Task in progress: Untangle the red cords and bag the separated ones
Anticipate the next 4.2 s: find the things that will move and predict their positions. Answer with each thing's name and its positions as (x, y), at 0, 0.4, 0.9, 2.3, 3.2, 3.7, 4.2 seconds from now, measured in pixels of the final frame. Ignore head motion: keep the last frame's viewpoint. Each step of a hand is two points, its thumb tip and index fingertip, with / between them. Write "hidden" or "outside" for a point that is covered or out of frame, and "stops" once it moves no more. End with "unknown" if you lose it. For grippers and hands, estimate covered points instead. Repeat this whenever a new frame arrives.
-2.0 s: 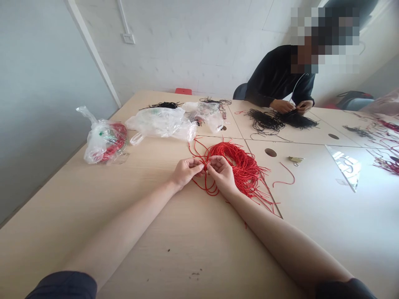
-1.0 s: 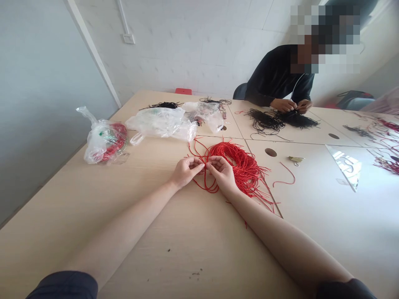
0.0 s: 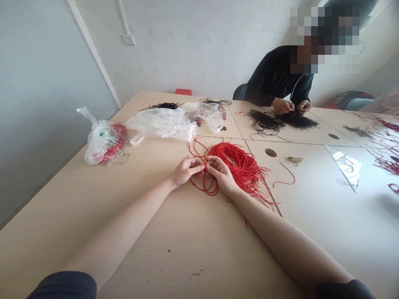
knotted red cord loop: (204, 178) (204, 178) (204, 178) (197, 171) (196, 167) (192, 178) (181, 158)
left hand: (206, 167)/(205, 169) (206, 167)/(205, 170) (203, 167)/(205, 167) (198, 155)/(203, 161) (194, 152)/(196, 156) (193, 153)/(194, 153) (172, 136)/(174, 132)
right hand: (208, 166)/(206, 159) (207, 166)/(205, 159) (208, 165)/(206, 159) (201, 170)/(199, 173) (206, 169)/(206, 169) (185, 230)/(186, 227) (197, 186)/(197, 184)

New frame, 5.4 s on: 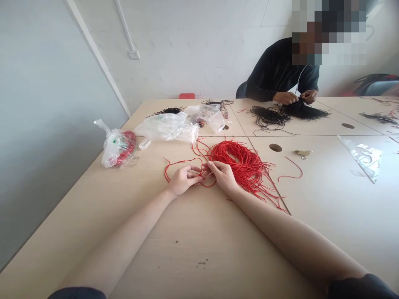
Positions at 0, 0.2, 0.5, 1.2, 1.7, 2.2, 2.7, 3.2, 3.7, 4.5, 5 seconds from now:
knotted red cord loop: (184, 167) (183, 168) (184, 169) (187, 173) (184, 173) (183, 175) (185, 175) (188, 173) (188, 173) (187, 169) (179, 154)
left hand: (204, 179)/(202, 172) (202, 174)/(204, 176) (204, 173)/(206, 178) (184, 158)/(189, 173) (169, 168)/(164, 167) (169, 168)/(169, 168) (176, 168)/(175, 162) (167, 163)/(172, 160) (167, 160)/(171, 156) (204, 166)/(204, 172) (172, 108)/(167, 124)
right hand: (209, 162)/(203, 167) (208, 161)/(202, 165) (208, 160)/(204, 167) (217, 154)/(213, 160) (216, 155)/(212, 161) (214, 156)/(210, 163) (213, 157)/(211, 164) (217, 156)/(215, 163) (216, 157)/(215, 163) (211, 159)/(205, 162) (212, 159)/(207, 165)

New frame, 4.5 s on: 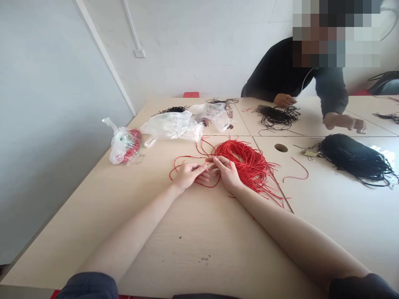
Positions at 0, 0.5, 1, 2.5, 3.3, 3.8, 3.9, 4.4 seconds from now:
knotted red cord loop: (191, 168) (184, 152) (190, 160) (185, 152) (203, 190) (196, 177) (193, 176) (192, 177)
left hand: (208, 165)/(208, 171) (178, 108)/(173, 123) (185, 119)/(182, 135) (153, 113)/(151, 129) (205, 171)/(189, 196) (191, 146)/(197, 173) (186, 139)/(201, 166) (191, 134)/(207, 169)
right hand: (215, 158)/(209, 162) (217, 158)/(211, 164) (202, 154)/(194, 150) (223, 138)/(221, 157) (214, 171)/(222, 187) (222, 152)/(228, 170) (223, 146)/(227, 164) (222, 144)/(223, 160)

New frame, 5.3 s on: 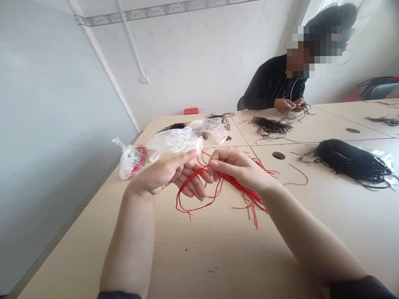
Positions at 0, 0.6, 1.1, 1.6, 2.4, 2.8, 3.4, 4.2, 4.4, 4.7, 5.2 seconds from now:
knotted red cord loop: (196, 187) (195, 186) (200, 185) (202, 190) (194, 175) (185, 164) (202, 182) (207, 180) (206, 176) (201, 173) (187, 163)
left hand: (197, 151)/(211, 181) (203, 159)/(208, 177) (213, 166)/(215, 177) (212, 168)/(217, 181) (194, 144)/(199, 157) (178, 134)/(183, 143) (212, 156)/(215, 169) (213, 157)/(216, 172) (204, 148)/(218, 164) (207, 153)/(211, 161) (184, 134)/(185, 141)
right hand: (211, 163)/(215, 172) (211, 165)/(213, 172) (211, 165)/(208, 168) (213, 162)/(214, 168) (214, 163)/(209, 167) (212, 162)/(204, 163) (217, 157)/(210, 160) (229, 148)/(227, 152) (228, 147)/(223, 151) (226, 147)/(222, 150) (220, 157)/(217, 161)

